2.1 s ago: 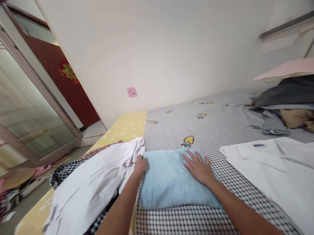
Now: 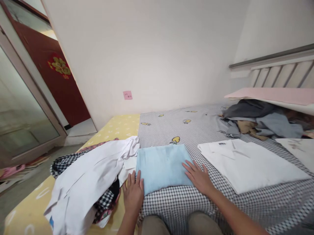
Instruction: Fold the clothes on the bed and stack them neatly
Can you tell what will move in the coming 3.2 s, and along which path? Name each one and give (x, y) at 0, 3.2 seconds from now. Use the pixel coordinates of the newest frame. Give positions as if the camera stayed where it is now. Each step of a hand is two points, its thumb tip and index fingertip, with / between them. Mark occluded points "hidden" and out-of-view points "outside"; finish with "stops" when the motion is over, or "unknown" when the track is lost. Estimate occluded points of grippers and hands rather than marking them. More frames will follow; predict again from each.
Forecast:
light blue collared shirt: (164, 167) (254, 150)
right hand: (185, 170)/(181, 163) (239, 146)/(237, 147)

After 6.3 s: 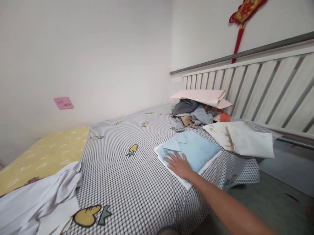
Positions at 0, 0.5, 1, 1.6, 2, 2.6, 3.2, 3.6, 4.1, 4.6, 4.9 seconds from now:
right hand: (167, 164)/(164, 158) (163, 196)/(153, 187) (158, 221)/(149, 197) (157, 219)/(150, 195) unknown

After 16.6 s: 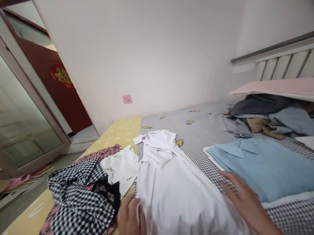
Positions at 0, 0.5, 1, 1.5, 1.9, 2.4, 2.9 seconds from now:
white long-sleeved shirt: (177, 189) (170, 179) (170, 170) (180, 184) (180, 184) (180, 171) (169, 173)
left hand: (141, 202)/(143, 193) (147, 191)/(149, 180) (149, 191)/(150, 179) (147, 188)/(148, 178) (153, 182)/(155, 176) (173, 160)/(175, 159) (102, 151)/(96, 145)
right hand: (221, 184)/(216, 176) (162, 145)/(161, 144) (174, 134)/(176, 133) unknown

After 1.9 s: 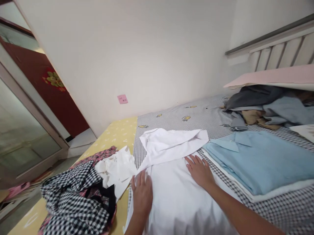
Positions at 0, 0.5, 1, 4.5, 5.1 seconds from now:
white long-sleeved shirt: (174, 183) (176, 169) (164, 171) (164, 185) (163, 177)
left hand: (149, 182)/(151, 175) (169, 158)/(171, 157) (95, 154)/(88, 149) outside/(129, 226) (109, 164)/(110, 167)
right hand: (189, 164)/(185, 157) (189, 164)/(186, 157) (190, 165)/(187, 158) (183, 176)/(179, 168) (183, 172)/(181, 164)

